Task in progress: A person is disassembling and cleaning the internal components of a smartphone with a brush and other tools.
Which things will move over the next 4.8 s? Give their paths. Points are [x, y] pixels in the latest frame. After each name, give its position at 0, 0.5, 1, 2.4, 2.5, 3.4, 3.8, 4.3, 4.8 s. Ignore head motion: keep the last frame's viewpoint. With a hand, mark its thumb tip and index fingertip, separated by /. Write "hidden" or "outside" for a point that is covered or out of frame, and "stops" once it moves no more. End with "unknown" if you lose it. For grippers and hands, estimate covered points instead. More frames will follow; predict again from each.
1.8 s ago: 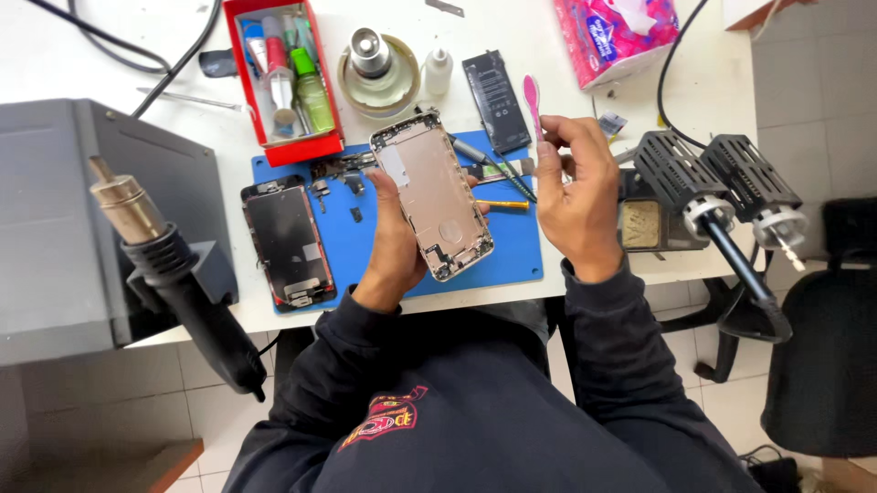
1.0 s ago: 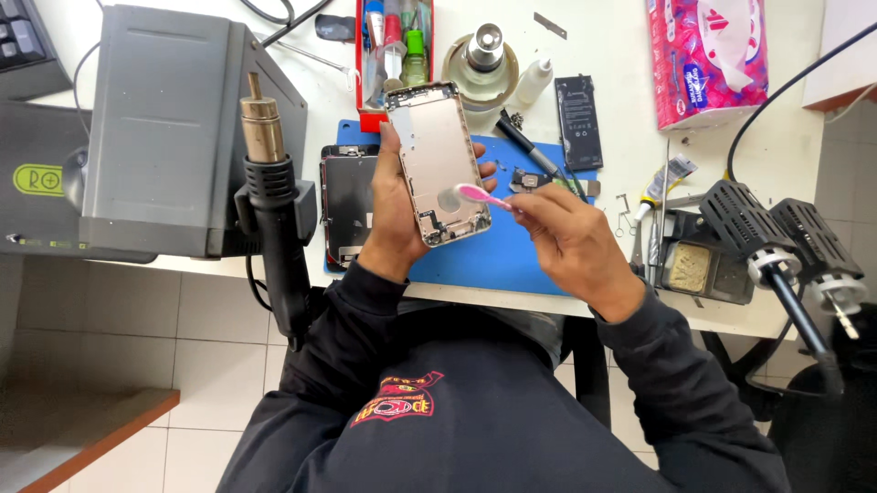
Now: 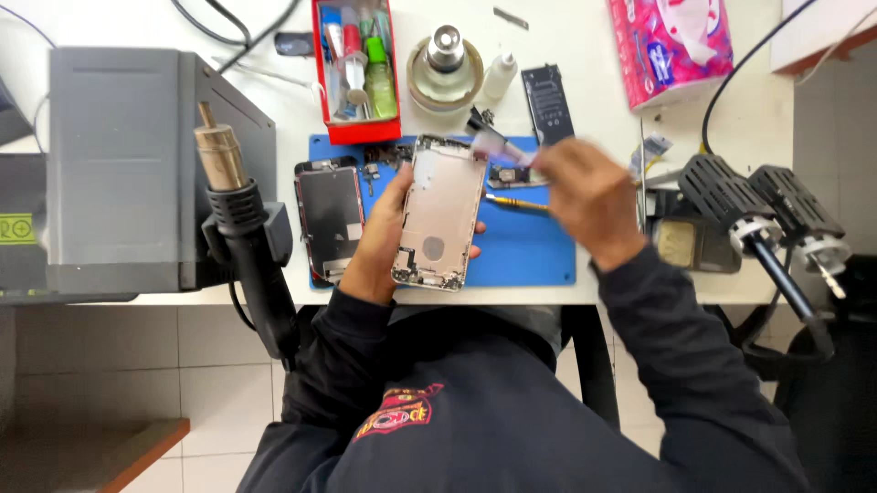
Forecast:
rose-gold phone back housing: [440, 212] [456, 229] [464, 232] [462, 249] [449, 246] [432, 272] [427, 278] [420, 272] [413, 263]
pink and white toothbrush: [540, 164] [523, 176] [524, 168] [535, 182] [576, 154] [494, 192] [522, 202] [502, 169] [557, 127]
left hand: [415, 156]/[473, 175] [439, 185]/[475, 182] [446, 183]/[464, 165] [427, 199]/[446, 163] [413, 193]/[457, 171] [415, 212]/[451, 209] [418, 212]/[455, 198] [412, 201]/[475, 228] [397, 195]/[446, 182]
right hand: [550, 161]/[537, 166] [522, 167]/[514, 173] [526, 157]/[517, 166] [535, 178]/[525, 180] [577, 151]/[567, 148] [488, 186]/[480, 193] [524, 197]/[517, 204] [508, 157]/[494, 169] [546, 127]/[537, 115]

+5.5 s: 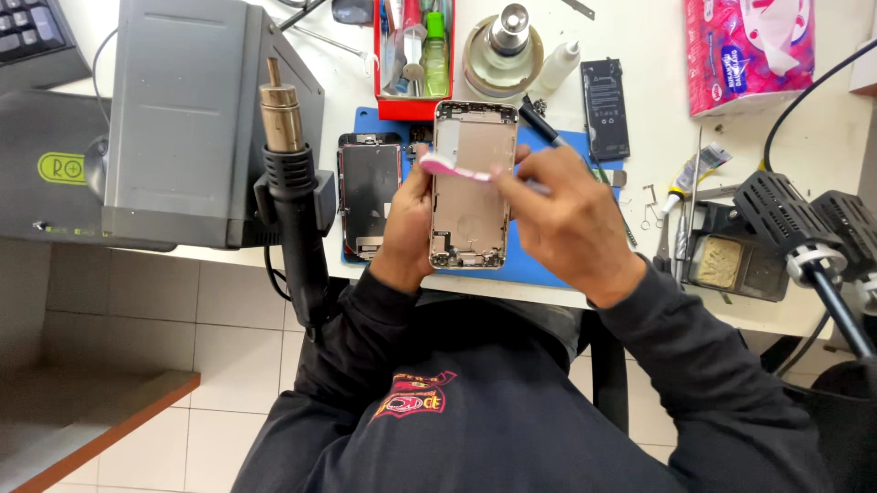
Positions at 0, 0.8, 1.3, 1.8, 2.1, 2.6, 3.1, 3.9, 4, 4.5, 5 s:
rose-gold phone back housing: [471, 185] [482, 166] [423, 126] [416, 118] [408, 122] [422, 123] [421, 118] [463, 156] [466, 162] [478, 209] [482, 225]
pink and white toothbrush: [500, 179] [513, 209] [513, 231] [523, 227] [549, 210] [537, 229] [548, 207] [565, 174] [558, 188] [569, 158] [544, 153]
left hand: [420, 151]/[470, 143] [447, 115]/[503, 117] [357, 125]/[438, 68] [350, 122]/[432, 59] [340, 128]/[412, 56] [354, 130]/[431, 62] [351, 124]/[433, 55] [407, 117]/[475, 94] [418, 120]/[485, 105] [447, 151]/[512, 164] [460, 167]/[517, 181]
right hand: [514, 181]/[492, 175] [522, 194]/[502, 208] [511, 237]/[501, 222] [526, 228]/[510, 219] [549, 216]/[542, 202] [541, 228]/[528, 219] [548, 212]/[538, 200] [558, 168]/[546, 164] [561, 178]/[546, 181] [589, 155]/[564, 161] [552, 148]/[532, 151]

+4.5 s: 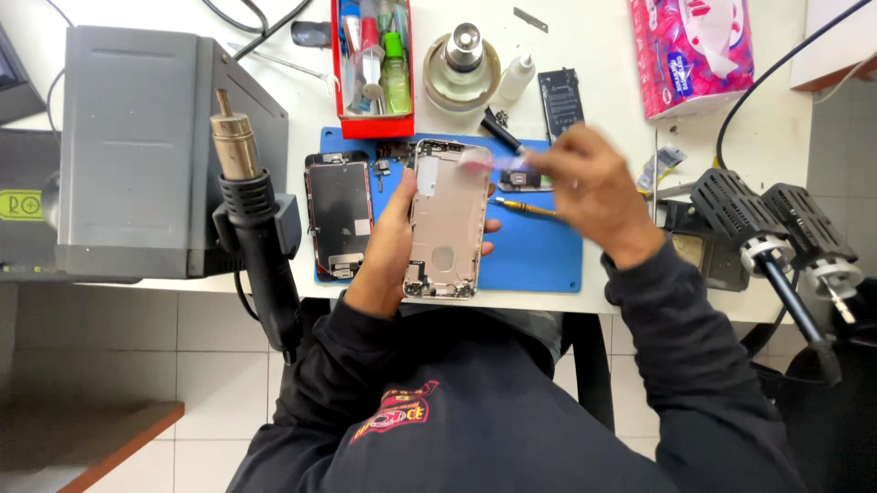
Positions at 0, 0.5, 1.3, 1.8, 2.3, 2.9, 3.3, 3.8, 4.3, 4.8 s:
rose-gold phone back housing: [447, 219] [451, 235] [442, 228] [444, 242] [451, 243] [445, 229] [442, 238] [435, 245] [422, 229] [498, 187]
pink and white toothbrush: [532, 164] [505, 162] [488, 164] [499, 177] [533, 141] [526, 160] [527, 186] [491, 209] [554, 137] [553, 213]
left hand: [412, 165]/[477, 173] [425, 180]/[483, 189] [388, 177]/[454, 167] [369, 184]/[464, 186] [385, 176]/[476, 188] [395, 168]/[466, 178] [409, 188]/[467, 194] [373, 188]/[462, 195] [385, 187]/[442, 181] [447, 180]/[448, 155]
right hand: [551, 161]/[527, 168] [513, 157]/[493, 161] [491, 158]/[485, 164] [515, 167]/[493, 184] [540, 127]/[529, 143] [520, 159]/[514, 158] [531, 180]/[522, 182] [498, 209]/[484, 219] [561, 146]/[555, 131] [514, 210]/[516, 190]

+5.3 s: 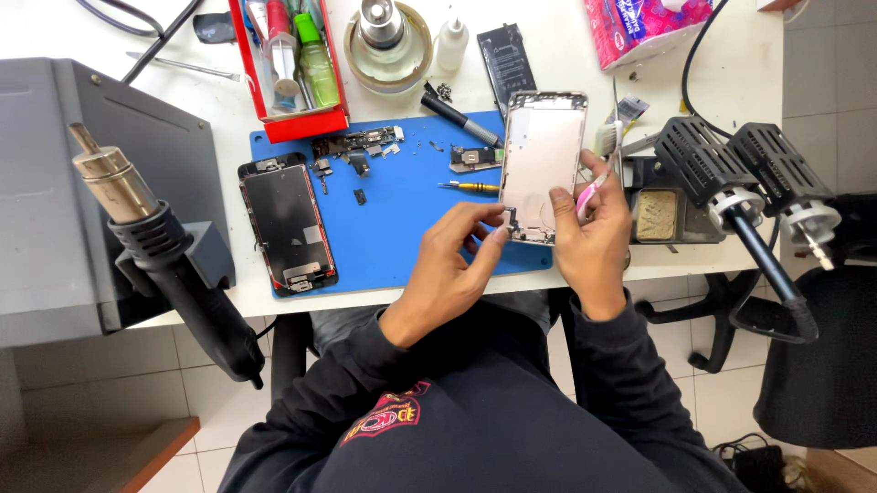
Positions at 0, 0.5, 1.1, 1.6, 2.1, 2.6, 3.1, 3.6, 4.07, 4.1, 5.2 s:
rose-gold phone back housing: [543, 168] [525, 171] [497, 187] stops
pink and white toothbrush: [592, 189] [570, 201] [467, 143] [413, 118] [416, 116] [450, 123] [469, 164] [458, 173] [447, 187] [448, 183] [458, 175]
black charging-port flex cable: [359, 148] [359, 148] [359, 148] [359, 148] [359, 142] [363, 149] [382, 162] [371, 164] [385, 175] [385, 175] [378, 162]
left hand: [505, 232]/[506, 206] [497, 225]/[492, 194] [448, 225]/[446, 204] [421, 228]/[418, 204] [417, 228]/[416, 205] [407, 199]/[423, 174] [387, 156]/[389, 144] [365, 154]/[380, 145] [379, 166]/[397, 161] [382, 167]/[398, 163] [381, 178]/[395, 178]
right hand: [561, 190]/[584, 159] [545, 198]/[564, 167] [435, 164]/[441, 138] [410, 139]/[408, 128] [401, 136]/[403, 125] [413, 139]/[411, 123] [420, 177]/[426, 168] [458, 175]/[445, 167] [439, 181]/[438, 178] [436, 181]/[437, 178] [448, 170]/[441, 172]

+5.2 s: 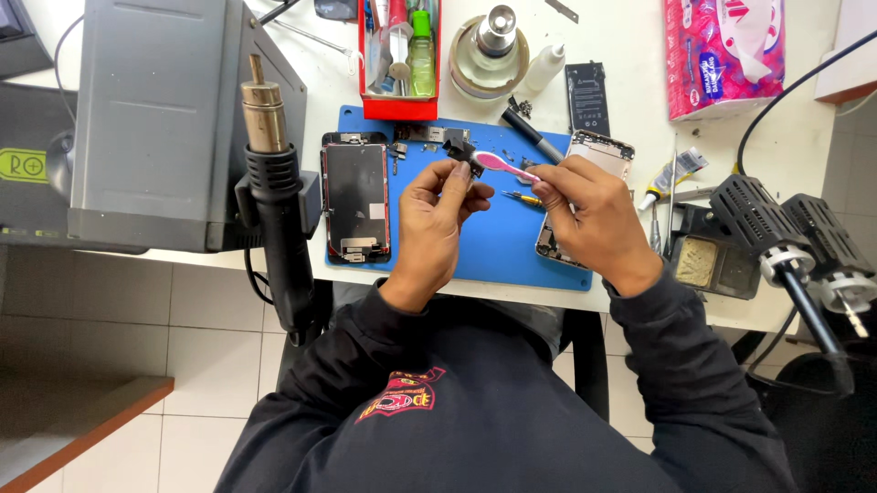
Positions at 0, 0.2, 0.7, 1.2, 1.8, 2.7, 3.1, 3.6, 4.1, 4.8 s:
pink and white toothbrush: [540, 181] [540, 180] [545, 168] [526, 176] [527, 194] [526, 176] [532, 150] [518, 182] [533, 163] [537, 163]
black charging-port flex cable: [463, 155] [462, 154] [465, 166] [465, 180] [458, 187] [455, 203] [448, 203] [451, 209] [454, 206] [448, 181]
left hand: [464, 170]/[474, 173] [462, 166]/[475, 164] [455, 175]/[470, 160] [465, 173]/[479, 174] [465, 167]/[476, 179] [469, 186]/[469, 205] [457, 181]/[462, 188] [468, 200]/[470, 207] [467, 190]/[471, 199] [450, 162]/[464, 169]
right hand: [534, 174]/[523, 175] [533, 173]/[524, 176] [543, 165]/[536, 159] [523, 172]/[506, 175] [521, 188]/[511, 185] [522, 171]/[517, 166] [537, 147]/[523, 143] [510, 179]/[507, 177] [542, 158]/[522, 154] [526, 165]/[510, 171]

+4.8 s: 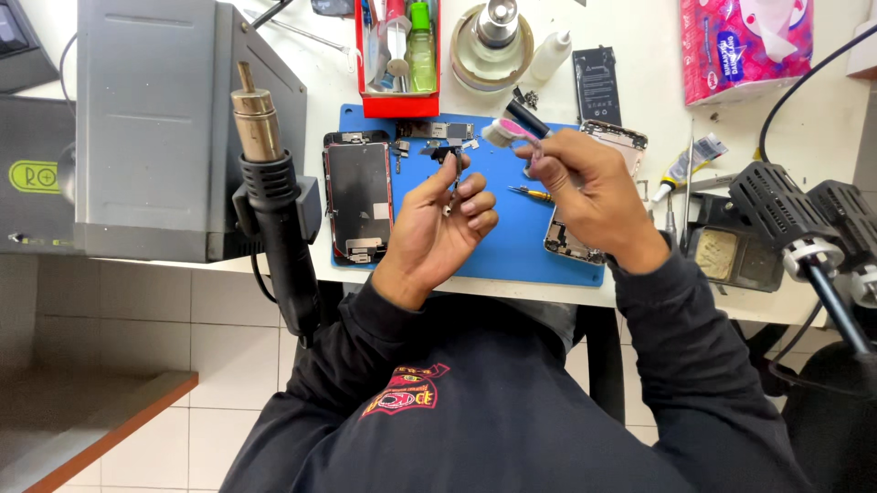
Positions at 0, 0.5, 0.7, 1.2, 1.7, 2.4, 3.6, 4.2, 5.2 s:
pink and white toothbrush: [541, 155] [500, 141] [506, 137] [533, 122] [533, 172] [525, 178] [534, 129] [559, 194] [545, 166]
black charging-port flex cable: [451, 175] [462, 182] [465, 184] [488, 172] [460, 163] [463, 163] [493, 155] [502, 190] [494, 187]
left hand: [451, 156]/[467, 163] [466, 163]/[478, 175] [468, 163]/[482, 177] [477, 183]/[503, 178] [468, 182]/[477, 181] [465, 177]/[483, 178] [480, 169]/[495, 164] [486, 172]/[509, 178] [497, 189]/[503, 162]
right hand: [530, 157]/[513, 164] [471, 167]/[466, 147] [478, 168]/[476, 152] [490, 152]/[497, 134] [535, 173]/[531, 169] [517, 181]/[522, 169] [504, 156]/[507, 151] [518, 186]/[515, 184] [545, 164]/[542, 159]

